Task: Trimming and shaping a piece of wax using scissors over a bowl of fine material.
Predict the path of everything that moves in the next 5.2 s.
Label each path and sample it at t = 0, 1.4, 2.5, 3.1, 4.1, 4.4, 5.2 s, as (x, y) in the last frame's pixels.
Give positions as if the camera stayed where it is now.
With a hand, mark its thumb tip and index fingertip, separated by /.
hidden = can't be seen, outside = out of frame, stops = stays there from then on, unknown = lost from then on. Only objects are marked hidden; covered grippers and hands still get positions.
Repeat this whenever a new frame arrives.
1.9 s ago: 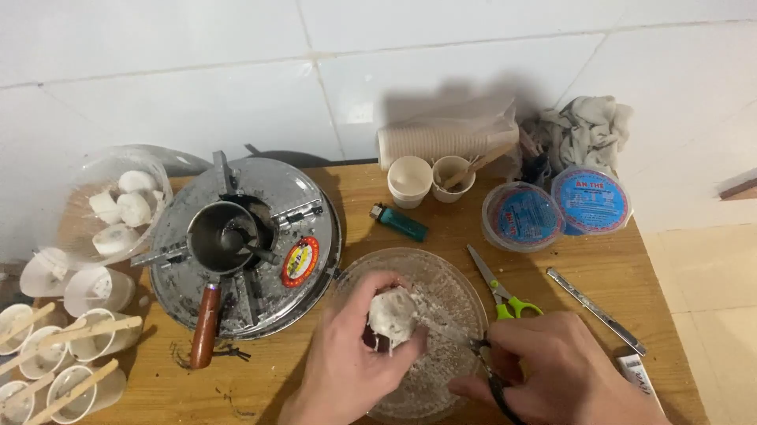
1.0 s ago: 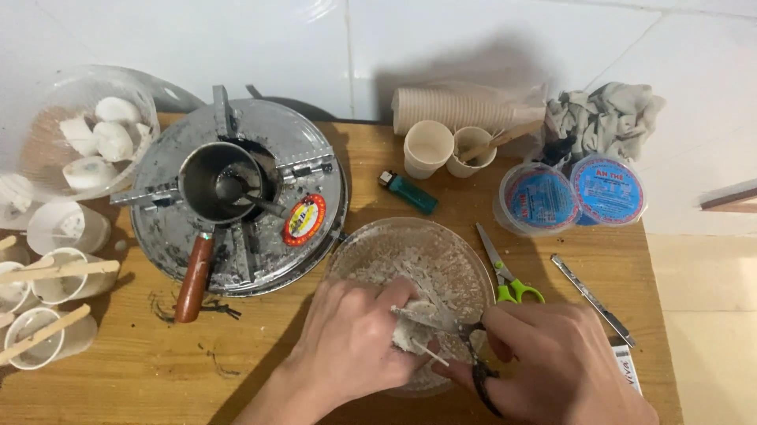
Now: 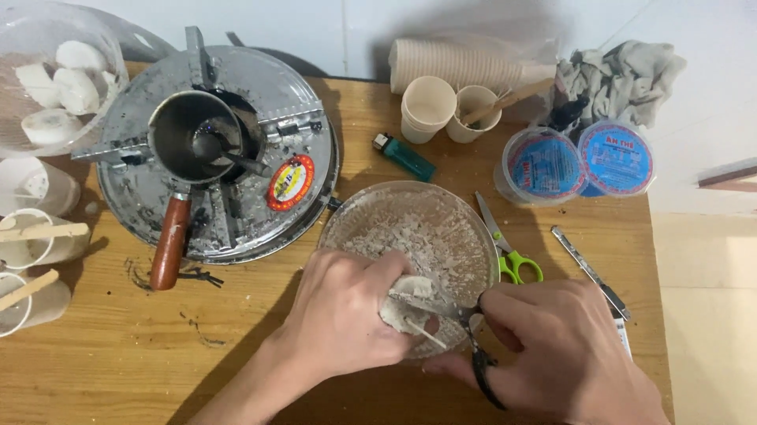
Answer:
white wax candle piece with wick: (407, 305) (398, 289) (407, 289) (400, 294) (384, 292) (396, 305) (391, 276)
black-handled scissors: (459, 314) (457, 321) (459, 316) (459, 322) (462, 321) (459, 330) (465, 327)
left hand: (409, 307)/(400, 290) (415, 294)/(392, 278) (417, 301)/(381, 278) (396, 308)/(387, 281) (420, 313)/(385, 316) (432, 345)/(384, 333) (429, 310)/(379, 314)
right hand: (424, 362)/(517, 351) (429, 367)/(514, 364) (431, 349)/(509, 359) (423, 392)/(507, 364) (428, 398)/(516, 360) (421, 404)/(515, 361) (433, 376)/(513, 366)

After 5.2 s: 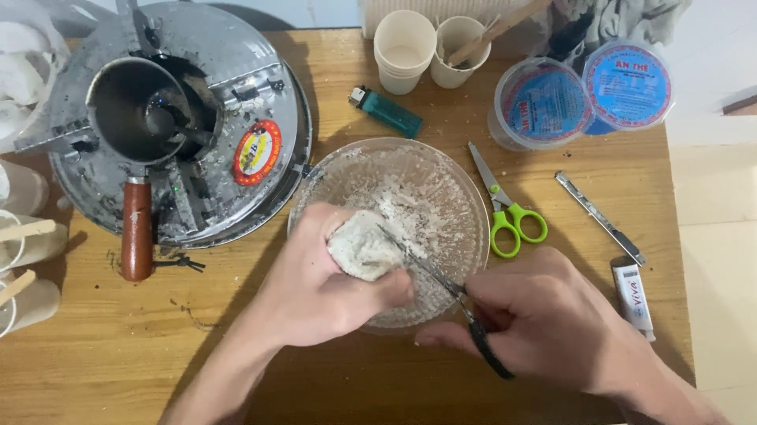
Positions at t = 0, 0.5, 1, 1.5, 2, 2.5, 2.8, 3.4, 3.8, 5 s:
white wax candle piece with wick: (365, 246) (399, 270) (376, 246) (367, 242) (365, 215) (356, 216) (370, 224) (375, 204) (397, 207) (391, 251)
black-handled scissors: (457, 292) (456, 285) (458, 290) (470, 293) (465, 273) (475, 257) (484, 250) (490, 251) (463, 246) (443, 275)
left hand: (410, 279)/(354, 288) (429, 303)/(378, 299) (419, 268)/(371, 276) (385, 251)/(363, 225) (329, 233)/(331, 211) (421, 241)/(392, 213) (434, 323)/(414, 214) (407, 233)/(384, 185) (408, 242)/(402, 172) (397, 276)/(387, 227)
right hand: (424, 345)/(510, 328) (414, 361)/(510, 328) (427, 337)/(516, 327) (436, 349)/(532, 318) (443, 304)/(531, 307) (455, 289)/(545, 294) (459, 284)/(543, 292) (451, 289)/(531, 291) (436, 279)/(516, 281) (426, 309)/(497, 311)

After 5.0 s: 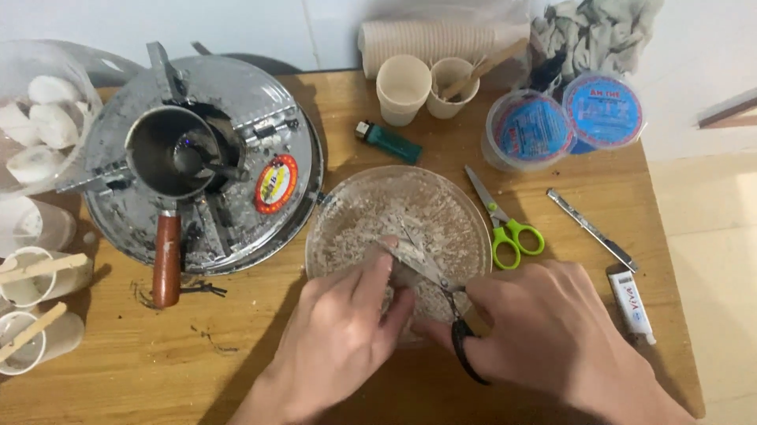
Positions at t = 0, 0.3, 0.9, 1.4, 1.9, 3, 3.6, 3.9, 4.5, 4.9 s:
white wax candle piece with wick: (400, 267) (388, 255) (391, 260) (388, 269) (381, 257) (387, 263) (395, 278) (395, 285) (371, 263) (418, 244)
black-handled scissors: (447, 289) (453, 302) (456, 283) (459, 299) (457, 300) (451, 293) (469, 296) (474, 299) (491, 261) (489, 255)
left hand: (407, 290)/(395, 245) (394, 276)/(374, 227) (391, 287)/(378, 239) (391, 287)/(378, 246) (385, 279)/(366, 238) (389, 284)/(373, 243) (378, 302)/(381, 253) (380, 305)/(382, 260) (368, 287)/(354, 240) (446, 255)/(415, 276)
right hand: (433, 322)/(500, 320) (425, 328)/(509, 338) (427, 335)/(522, 320) (438, 335)/(526, 343) (436, 338)/(524, 338) (424, 334)/(515, 337) (449, 354)/(536, 319) (454, 349)/(541, 327) (479, 300)/(550, 288) (540, 234)/(565, 289)

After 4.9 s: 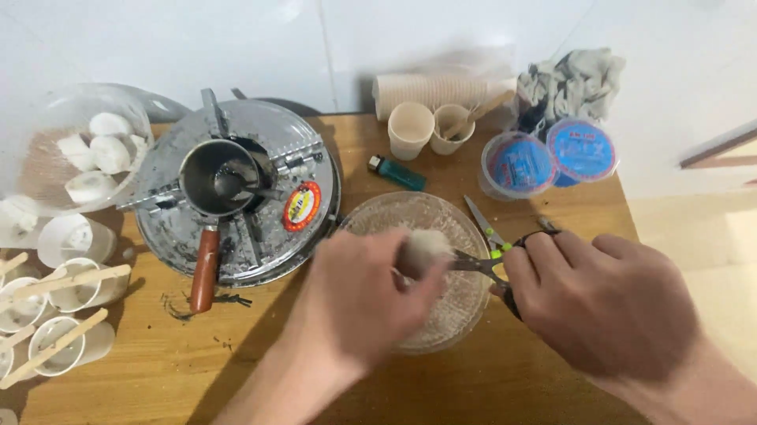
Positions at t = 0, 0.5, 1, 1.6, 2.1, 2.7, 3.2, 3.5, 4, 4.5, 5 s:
white wax candle piece with wick: (425, 253) (397, 240) (431, 267) (396, 246) (411, 237) (453, 287) (457, 301) (451, 285) (460, 298) (422, 264) (415, 261)
black-handled scissors: (484, 266) (492, 254) (493, 276) (522, 279) (498, 280) (491, 289) (464, 297) (457, 283) (466, 274) (470, 305) (467, 305)
left hand: (448, 261)/(422, 281) (409, 249)/(388, 288) (429, 284)/(420, 248) (397, 271)/(394, 232) (415, 256)/(401, 234) (453, 315)/(458, 279) (455, 325)/(480, 297) (445, 315)/(473, 285) (464, 323)/(481, 288) (421, 290)/(417, 240) (409, 281)/(406, 246)
right hand: (526, 247)/(548, 294) (532, 255)/(555, 274) (463, 311)/(538, 306) (514, 325)/(562, 290) (472, 311)/(522, 301) (474, 329)/(509, 290) (461, 374)/(480, 296) (492, 324)/(496, 283) (498, 357)/(435, 325) (446, 366)/(495, 329) (466, 338)/(512, 340)

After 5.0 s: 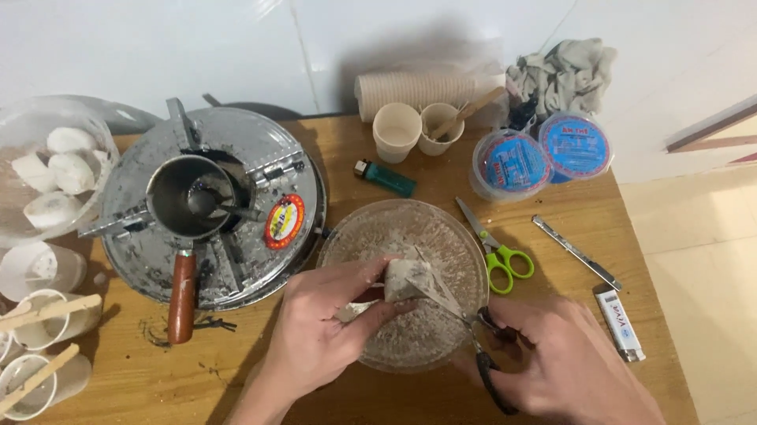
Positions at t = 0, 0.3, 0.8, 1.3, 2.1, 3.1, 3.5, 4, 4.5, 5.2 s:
white wax candle piece with wick: (408, 281) (403, 275) (407, 291) (399, 280) (393, 280) (397, 284) (406, 293) (399, 281) (401, 289) (404, 293)
black-handled scissors: (465, 319) (469, 325) (464, 321) (468, 320) (469, 338) (465, 337) (456, 331) (466, 337) (458, 336) (460, 335)
left hand: (402, 303)/(398, 265) (400, 303)/(390, 257) (399, 311)/(390, 271) (389, 293)/(382, 259) (376, 295)/(373, 265) (370, 295)/(377, 267) (392, 299)/(393, 278) (380, 292)/(378, 267) (387, 290)/(388, 274) (393, 295)/(391, 277)
right hand: (465, 354)/(514, 355) (479, 365)/(517, 372) (451, 355)/(503, 358) (439, 373)/(509, 362) (444, 364)/(510, 369) (437, 371)/(512, 371) (423, 380)/(505, 375) (438, 374)/(517, 374) (433, 374)/(509, 376) (430, 399)/(508, 377)

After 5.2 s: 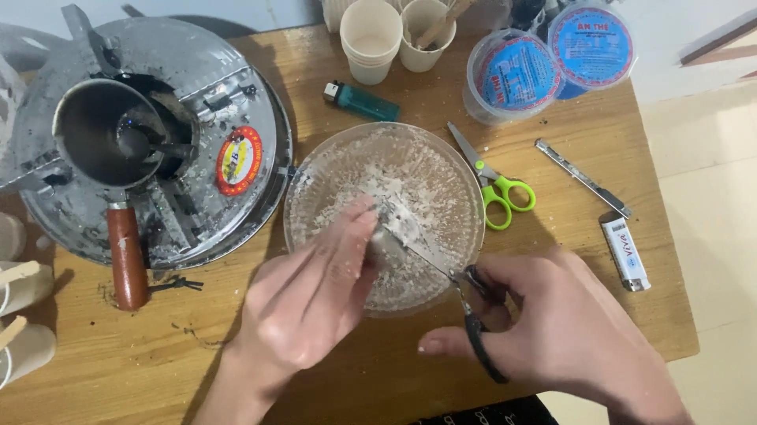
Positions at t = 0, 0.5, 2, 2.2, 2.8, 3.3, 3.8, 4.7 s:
white wax candle piece with wick: (384, 236) (380, 220) (374, 224) (374, 224) (383, 222) (367, 222) (376, 228) (383, 232)
black-handled scissors: (454, 277) (452, 269) (463, 252) (464, 255) (452, 260) (447, 260) (445, 260) (459, 263)
left hand: (373, 240)/(366, 218) (376, 236)/(355, 207) (383, 248)/(386, 261) (380, 248)/(388, 255) (384, 249)/(395, 238) (372, 237)/(388, 238) (385, 247)/(392, 248) (386, 267)/(363, 284)
right hand: (423, 346)/(508, 320) (422, 303)/(514, 307) (446, 282)/(535, 286) (451, 288)/(534, 286) (423, 301)/(510, 293) (430, 293)/(501, 298) (432, 296)/(502, 300) (437, 313)/(520, 294)

